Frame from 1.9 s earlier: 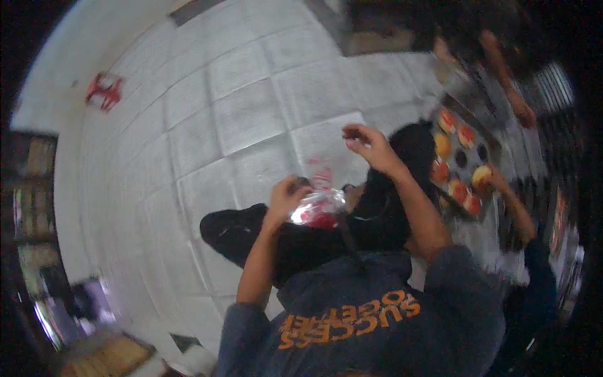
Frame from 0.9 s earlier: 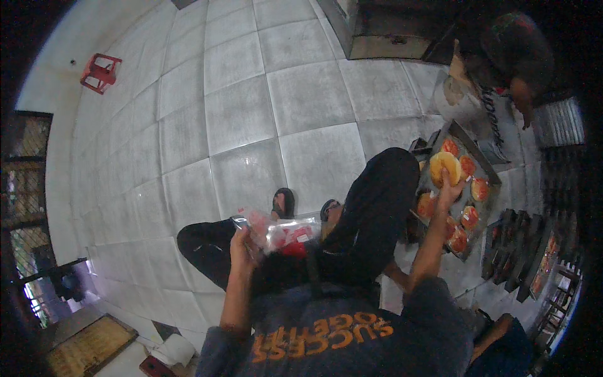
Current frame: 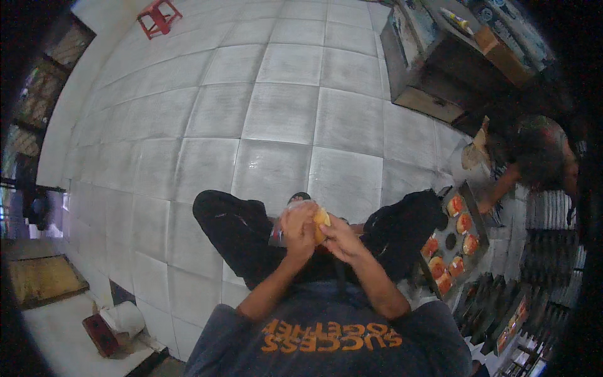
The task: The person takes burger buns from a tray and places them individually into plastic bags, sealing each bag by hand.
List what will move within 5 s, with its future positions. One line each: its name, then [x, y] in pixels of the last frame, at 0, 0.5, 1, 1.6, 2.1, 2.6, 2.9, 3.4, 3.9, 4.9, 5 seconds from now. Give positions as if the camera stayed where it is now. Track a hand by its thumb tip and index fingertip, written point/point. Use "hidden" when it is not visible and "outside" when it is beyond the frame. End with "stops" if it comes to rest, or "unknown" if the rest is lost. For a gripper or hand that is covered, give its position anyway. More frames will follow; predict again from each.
golden burger bun: [318, 224] [283, 198] [275, 182] [286, 209] [269, 227] [267, 213] [327, 206] [498, 259] hidden hidden hidden
clear plastic bag with red logo: [297, 215] [284, 202] [277, 187] [284, 202] [262, 215] [265, 214] [323, 204] [497, 257] hidden hidden hidden
left hand: [314, 223]/[313, 207] [258, 194]/[281, 185] [241, 186]/[271, 170] [259, 192]/[259, 191] [218, 201]/[224, 203] [246, 227]/[251, 233] [296, 204]/[293, 200] [302, 222]/[303, 214] [299, 224]/[297, 221] [328, 198]/[324, 195] [326, 196]/[322, 194]
right hand: [319, 228]/[312, 213] [295, 230]/[291, 213] [316, 207]/[312, 189] [302, 188]/[302, 190] [276, 174]/[278, 181] [292, 217]/[296, 218] [332, 213]/[336, 188] [485, 258]/[503, 265] [454, 195]/[470, 188] [366, 181]/[364, 180] [372, 181]/[368, 178]

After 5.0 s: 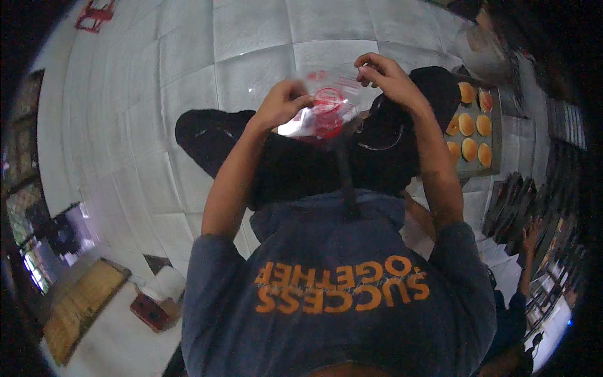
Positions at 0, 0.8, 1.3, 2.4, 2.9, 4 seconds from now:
golden burger bun: [452, 124] [452, 124] [453, 126] [294, 95] [232, 78] [207, 74]
clear plastic bag with red logo: [327, 95] [295, 89] [324, 78] [263, 102] [224, 79] [204, 79]
left hand: [310, 99]/[306, 98] [247, 105]/[254, 108] [273, 92]/[277, 93] [309, 93]/[301, 76] [219, 87]/[249, 70] [209, 89]/[210, 80]
right hand: [361, 69]/[357, 68] [459, 127]/[458, 130] [451, 130]/[450, 131] [307, 99]/[299, 92] [267, 120]/[259, 108] [250, 63]/[244, 55]

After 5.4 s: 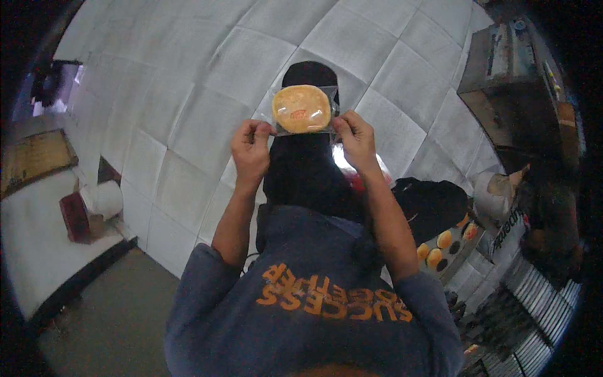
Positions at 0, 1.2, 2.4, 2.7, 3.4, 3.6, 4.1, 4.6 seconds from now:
golden burger bun: [301, 108] [456, 247] [431, 240] [423, 238] [447, 264] stops
clear plastic bag with red logo: [303, 110] [456, 247] [431, 240] [423, 238] [447, 264] stops
golden burger bun: [422, 253] [422, 253] [422, 253] [422, 253] [442, 232] [468, 240] [394, 138] [395, 138]
clear plastic bag with red logo: hidden hidden [354, 175] [352, 169] [354, 168] [353, 157] [354, 117] [380, 130]
left hand: [264, 123]/[270, 129] [349, 163]/[355, 157] [356, 162]/[364, 142] [351, 160]/[351, 156] [359, 154]/[354, 156] [357, 139]/[357, 146] [357, 123]/[354, 120] [385, 154]/[392, 135]
right hand: [335, 120]/[336, 127] [429, 197]/[443, 191] [440, 243]/[442, 244] [429, 252]/[427, 250] [440, 235]/[442, 237] [466, 248]/[466, 241] [384, 142]/[395, 132] [388, 152]/[386, 137]

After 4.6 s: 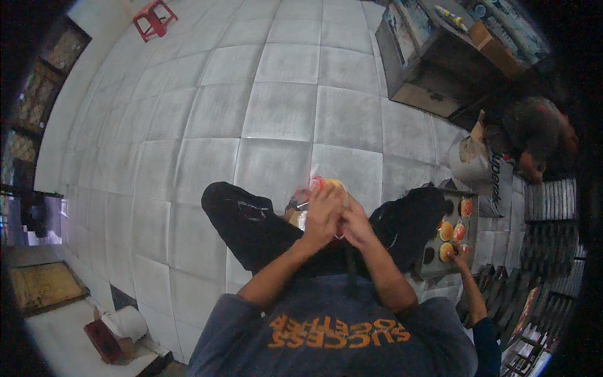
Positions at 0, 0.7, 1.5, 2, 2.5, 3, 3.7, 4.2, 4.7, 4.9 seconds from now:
golden burger bun: [332, 193] [262, 173] [269, 157] [265, 149] [284, 178] [255, 197] [266, 228] [257, 185] [292, 212] [351, 203]
clear plastic bag with red logo: [322, 190] [264, 172] [267, 157] [265, 151] [279, 176] [262, 191] [271, 218] [260, 186] [290, 212] [350, 204]
left hand: [335, 209]/[334, 190] [243, 172]/[263, 160] [236, 158]/[256, 145] [232, 155]/[254, 140] [264, 188]/[267, 177] [218, 208]/[225, 211] [215, 225]/[221, 228] [222, 222]/[229, 225] [265, 215]/[265, 221] [299, 207]/[294, 196]
right hand: [338, 205]/[333, 191] [306, 226]/[307, 222] [296, 222]/[292, 214] [316, 224]/[315, 222] [298, 192]/[297, 185] [276, 185]/[278, 190] [267, 202]/[266, 202] [275, 194]/[280, 195] [292, 210]/[290, 196] [357, 212]/[365, 187]

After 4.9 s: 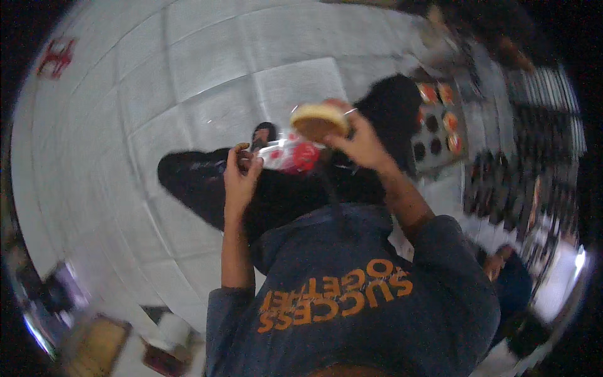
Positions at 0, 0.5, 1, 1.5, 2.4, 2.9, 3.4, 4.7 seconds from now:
golden burger bun: [319, 122] [427, 149] [432, 150] [432, 150] [432, 150] [432, 150] [432, 150] hidden
clear plastic bag with red logo: [319, 122] [427, 149] [432, 150] [432, 150] [432, 150] [432, 150] [432, 150] hidden
golden burger bun: hidden hidden hidden hidden hidden [396, 105] [353, 74] [220, 109]
clear plastic bag with red logo: hidden hidden [295, 160] [290, 153] [225, 169] [233, 151] [251, 86] [218, 115]
left hand: [260, 158]/[250, 147] [290, 164]/[288, 158] [277, 151]/[274, 150] [278, 143]/[271, 137] [208, 171]/[216, 167] [224, 141]/[232, 144] [233, 100]/[243, 96] [195, 117]/[217, 96]
right hand: [328, 141]/[327, 107] [433, 149]/[445, 140] [296, 145]/[290, 135] [291, 133]/[284, 128] [394, 29]/[374, 28] [398, 103]/[400, 105] [369, 75]/[363, 65] [245, 133]/[235, 124]

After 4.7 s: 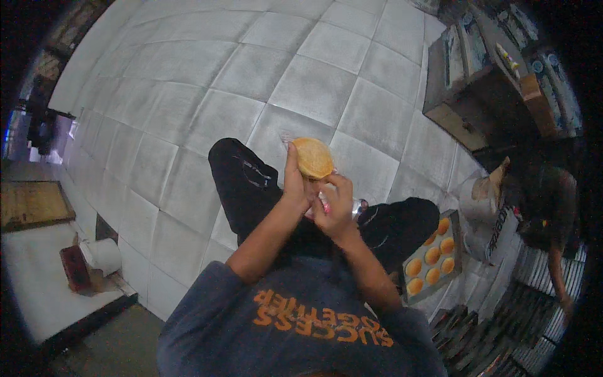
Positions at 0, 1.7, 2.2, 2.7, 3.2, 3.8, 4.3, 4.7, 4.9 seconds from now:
golden burger bun: [312, 157] [312, 196] [356, 189] [339, 185] [341, 186] [335, 180] [321, 163] stops
clear plastic bag with red logo: [310, 162] [309, 196] [355, 188] [338, 184] [341, 186] [334, 183] [321, 166] stops
left hand: [292, 147]/[317, 146] [283, 190]/[281, 192] [340, 187]/[337, 174] [326, 173]/[322, 164] [320, 168]/[321, 159] [316, 172]/[316, 165] [295, 159]/[304, 154] stops
right hand: [319, 193]/[319, 180] [319, 200]/[319, 183] [358, 203]/[368, 183] [345, 196]/[354, 176] [348, 195]/[354, 179] [348, 195]/[346, 182] [344, 189]/[345, 190] [347, 191]/[350, 188] [346, 195]/[348, 191]

